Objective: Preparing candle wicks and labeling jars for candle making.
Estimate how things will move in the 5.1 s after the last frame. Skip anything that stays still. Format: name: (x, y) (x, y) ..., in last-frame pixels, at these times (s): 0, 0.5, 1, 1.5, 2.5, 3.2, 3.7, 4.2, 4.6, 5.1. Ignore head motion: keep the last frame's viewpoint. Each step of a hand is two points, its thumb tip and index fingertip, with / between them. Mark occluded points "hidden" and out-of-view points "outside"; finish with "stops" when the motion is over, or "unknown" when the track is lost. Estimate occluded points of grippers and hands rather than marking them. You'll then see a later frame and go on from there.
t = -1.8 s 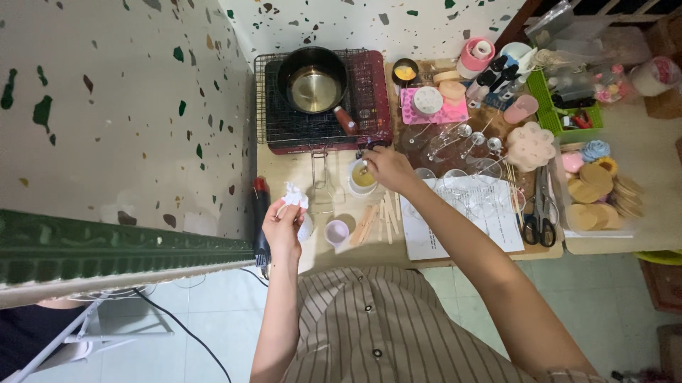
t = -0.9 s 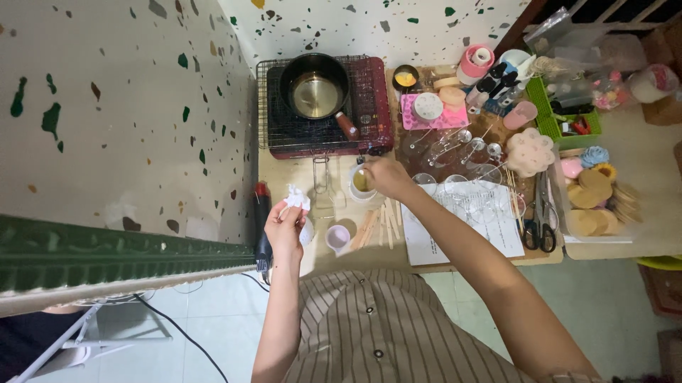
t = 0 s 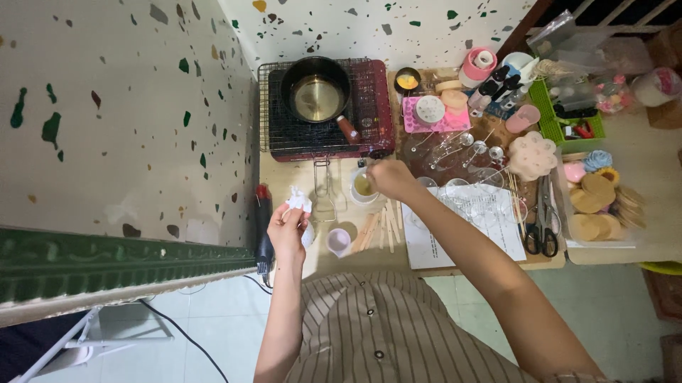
crumpled white tissue: (298, 201) (299, 203) (299, 203) (286, 203) (272, 206) (280, 210) (279, 208) stops
left hand: (298, 208)/(290, 203) (298, 209)/(290, 205) (300, 211)/(292, 206) (289, 212)/(281, 206) (275, 216)/(271, 211) (281, 217)/(273, 214) stops

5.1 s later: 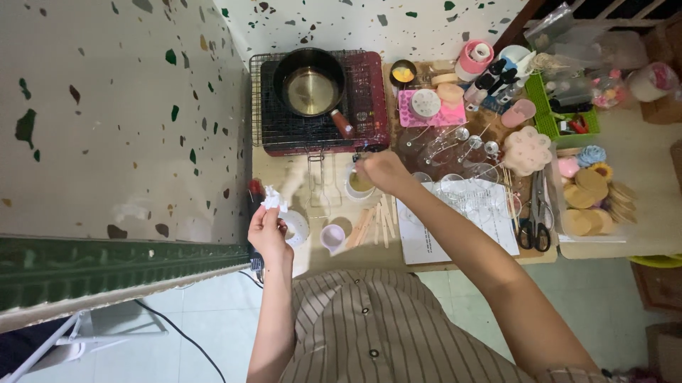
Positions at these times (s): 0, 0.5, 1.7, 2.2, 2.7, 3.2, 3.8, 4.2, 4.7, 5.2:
crumpled white tissue: (274, 200) (274, 199) (277, 198) (278, 198) (257, 202) (269, 200) (276, 200) (276, 200) (272, 200) (289, 216)
left hand: (275, 208)/(268, 205) (276, 207)/(269, 204) (278, 206)/(271, 202) (279, 206)/(272, 202) (258, 210)/(250, 205) (269, 209)/(262, 203) (276, 208)/(269, 199) (275, 209)/(270, 202) (271, 209)/(264, 203) (286, 222)/(280, 215)

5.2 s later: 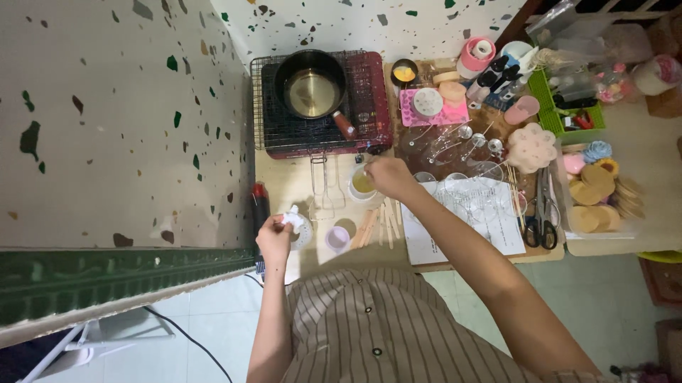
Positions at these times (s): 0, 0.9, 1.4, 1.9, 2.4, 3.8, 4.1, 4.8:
crumpled white tissue: (292, 218) (309, 191) stops
left hand: (289, 224)/(283, 217) (292, 208)/(290, 202) (311, 212)/(299, 198) (305, 213)/(304, 204) (373, 216)/(352, 194) (267, 228)/(272, 238) (260, 233)/(262, 234) (262, 234)/(263, 229)

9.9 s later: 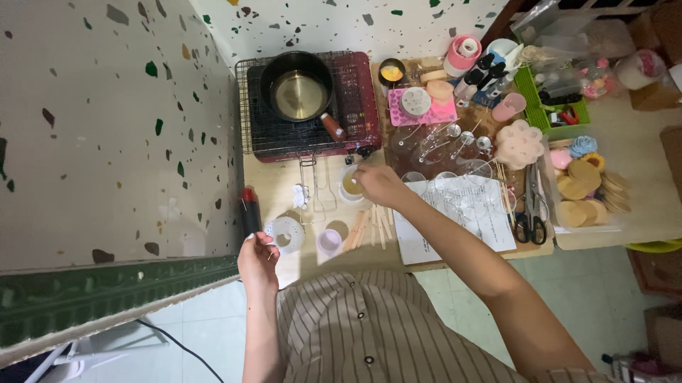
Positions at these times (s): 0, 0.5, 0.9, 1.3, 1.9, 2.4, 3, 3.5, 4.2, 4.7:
left hand: (251, 237)/(261, 239) (250, 239)/(260, 239) (247, 240)/(258, 240) (248, 239)/(259, 239) (255, 240)/(258, 237) (256, 238)/(259, 236) (257, 237)/(261, 235) (261, 237)/(263, 234) (266, 234)/(268, 232) (267, 234)/(269, 231)

